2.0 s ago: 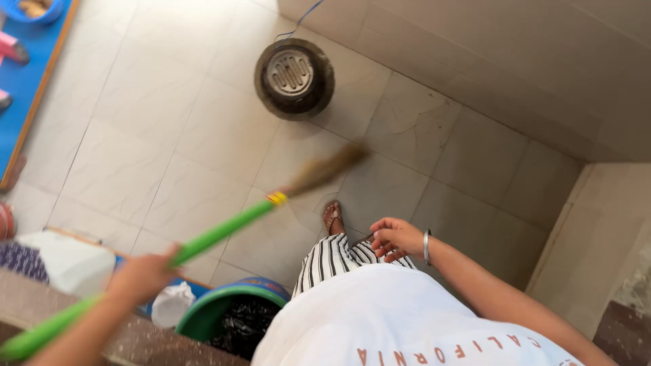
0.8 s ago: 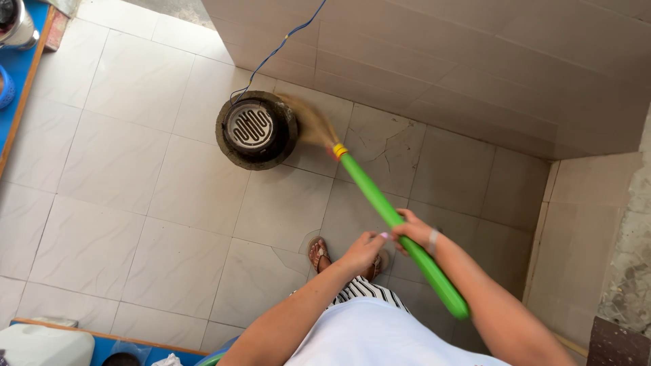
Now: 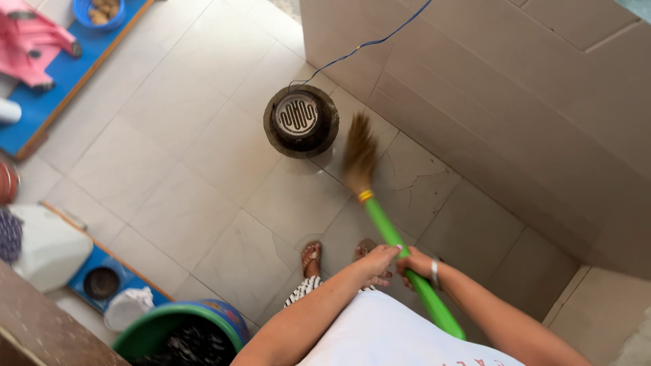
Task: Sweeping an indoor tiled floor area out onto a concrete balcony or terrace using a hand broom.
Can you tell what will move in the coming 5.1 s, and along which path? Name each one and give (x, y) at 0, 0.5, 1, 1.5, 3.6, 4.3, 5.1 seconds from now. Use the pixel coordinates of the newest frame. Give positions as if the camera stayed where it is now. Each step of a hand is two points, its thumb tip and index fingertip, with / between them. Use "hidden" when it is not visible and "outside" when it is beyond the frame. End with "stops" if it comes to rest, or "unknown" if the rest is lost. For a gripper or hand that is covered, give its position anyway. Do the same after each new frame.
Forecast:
grass broom with green handle: (381, 222) (344, 239) (307, 252) (262, 194) hidden (115, 79) (238, 50)
left hand: (400, 247)/(394, 249) (374, 243)/(369, 246) (360, 251)/(363, 254) (316, 230)/(310, 231) (231, 175)/(221, 185) (140, 102)/(140, 119) (208, 131)/(195, 136)
right hand: (400, 268)/(400, 249) (369, 250)/(383, 272) (374, 276)/(354, 249) (330, 219)/(339, 208) unknown

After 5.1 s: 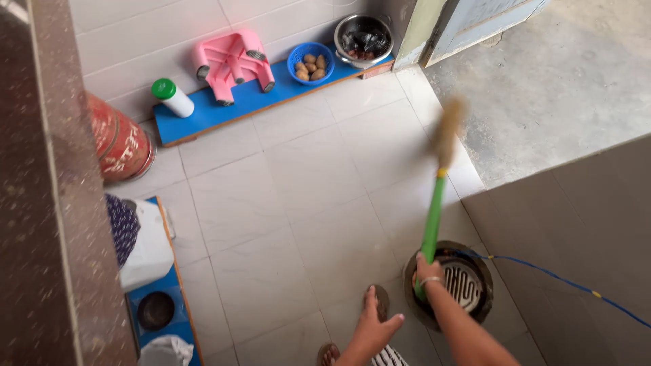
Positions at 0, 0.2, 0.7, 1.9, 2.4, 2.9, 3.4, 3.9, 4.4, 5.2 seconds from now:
grass broom with green handle: (437, 198) (430, 208) (277, 349) (441, 171) (444, 194) (453, 127) (399, 44) (329, 102) (393, 89) (423, 80)
left hand: (400, 315)/(366, 288) (407, 351)/(378, 316) outside/(344, 363) (419, 282)/(401, 274) (486, 220)/(469, 212) (435, 180)/(419, 182) (351, 38)/(368, 41) (318, 47)/(339, 63) (357, 56)/(365, 52) (375, 32)/(381, 31)
right hand: (418, 256)/(422, 270) (451, 312)/(462, 324) (364, 354)/(370, 340) (426, 226)/(433, 237) (478, 292)/(490, 299) (413, 167)/(406, 178) (362, 141)/(359, 154) (283, 162)/(281, 172) (349, 65)/(349, 78) (368, 79)/(367, 90)

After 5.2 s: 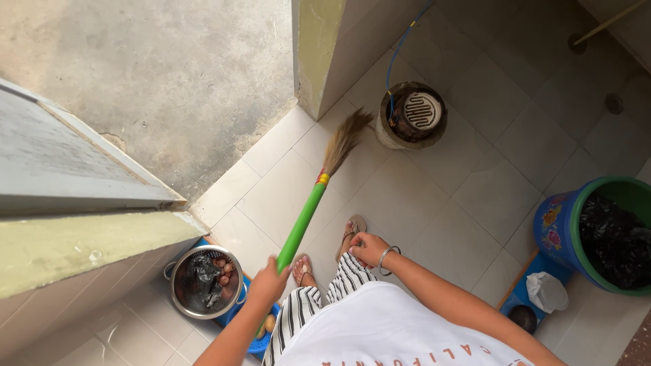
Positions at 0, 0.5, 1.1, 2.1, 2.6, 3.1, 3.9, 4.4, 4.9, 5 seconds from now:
grass broom with green handle: (313, 201) (342, 175) (379, 150) (318, 223) (303, 209) (453, 298) (495, 246) (513, 251) (423, 241) (404, 240)
left hand: (291, 268)/(275, 263) (314, 239)/(302, 223) (388, 219)/(366, 203) (358, 247)/(344, 249) (367, 263)/(356, 252) (426, 285)/(414, 270) (501, 273)/(481, 263) (499, 281)/(479, 270) (458, 283)/(434, 273) (442, 285)/(420, 277)
right hand: (351, 250)/(354, 247) (365, 232)/(367, 230) (363, 196)/(369, 191) (349, 277)/(342, 262) (365, 277)/(362, 250) outside (537, 351)/(548, 339) (505, 329)/(511, 326) (451, 329)/(455, 331) (438, 327)/(444, 329)

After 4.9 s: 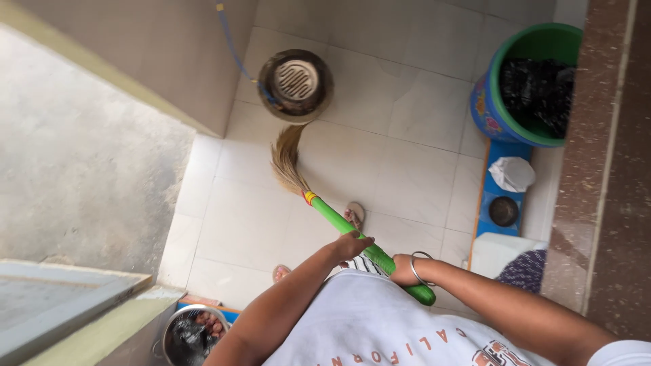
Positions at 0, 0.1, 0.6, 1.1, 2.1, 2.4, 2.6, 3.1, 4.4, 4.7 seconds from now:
grass broom with green handle: (331, 216) (313, 225) (295, 230) (243, 215) (220, 213) (169, 249) (166, 282) (181, 329) (255, 280) (289, 278)
left hand: (375, 240)/(360, 236) (361, 249)/(349, 247) (322, 280)/(316, 259) (269, 261)/(264, 249) (260, 222)/(257, 229) (226, 256)/(210, 260) (203, 332)/(179, 317) outside (289, 317)/(277, 325) outside/(287, 357)
right hand: (387, 285)/(396, 282) (374, 290)/(384, 287) (347, 299)/(349, 302) (267, 263)/(265, 278) (271, 251)/(276, 252) (209, 306)/(216, 304) outside/(200, 356) (261, 340)/(268, 334) (402, 310)/(405, 307) (377, 324)/(374, 322)

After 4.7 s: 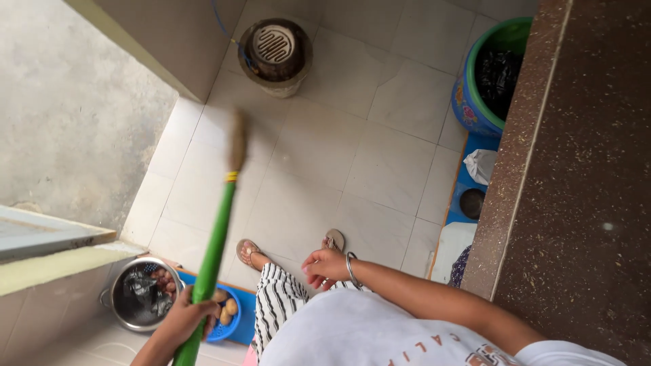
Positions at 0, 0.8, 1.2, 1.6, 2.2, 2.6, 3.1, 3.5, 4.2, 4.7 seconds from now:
grass broom with green handle: (224, 211) (396, 168) (291, 212) (209, 193) (161, 189) (183, 113) (148, 74) outside outside outside
left hand: (219, 301)/(210, 289) (376, 233)/(368, 219) (344, 244)/(330, 240) (281, 227)/(275, 218) (255, 190)/(257, 182) (205, 117)/(205, 126) (135, 116)/(140, 126) outside outside outside
right hand: (305, 267)/(306, 268) (401, 238)/(408, 228) (360, 273)/(357, 250) (301, 252)/(296, 237) (264, 194)/(272, 179) (261, 112)/(269, 103) (222, 70)/(236, 64) outside/(17, 66) outside outside

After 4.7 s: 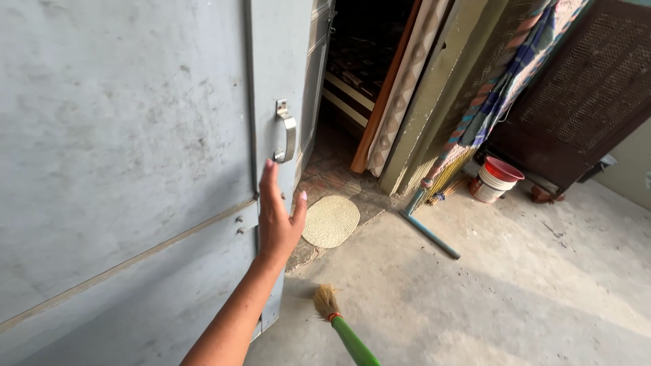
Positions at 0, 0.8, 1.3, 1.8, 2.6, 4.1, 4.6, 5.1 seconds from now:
grass broom with green handle: (349, 339) (354, 273) (391, 359) outside outside outside (342, 286) (358, 256)
gray-blue wooden door with metal handle: (142, 183) (46, 250) outside outside outside outside stops
left hand: (306, 194)/(281, 164) (315, 218)/(304, 219) outside unknown
right hand: (380, 352)/(364, 350) (363, 267)/(358, 275) outside outside unknown

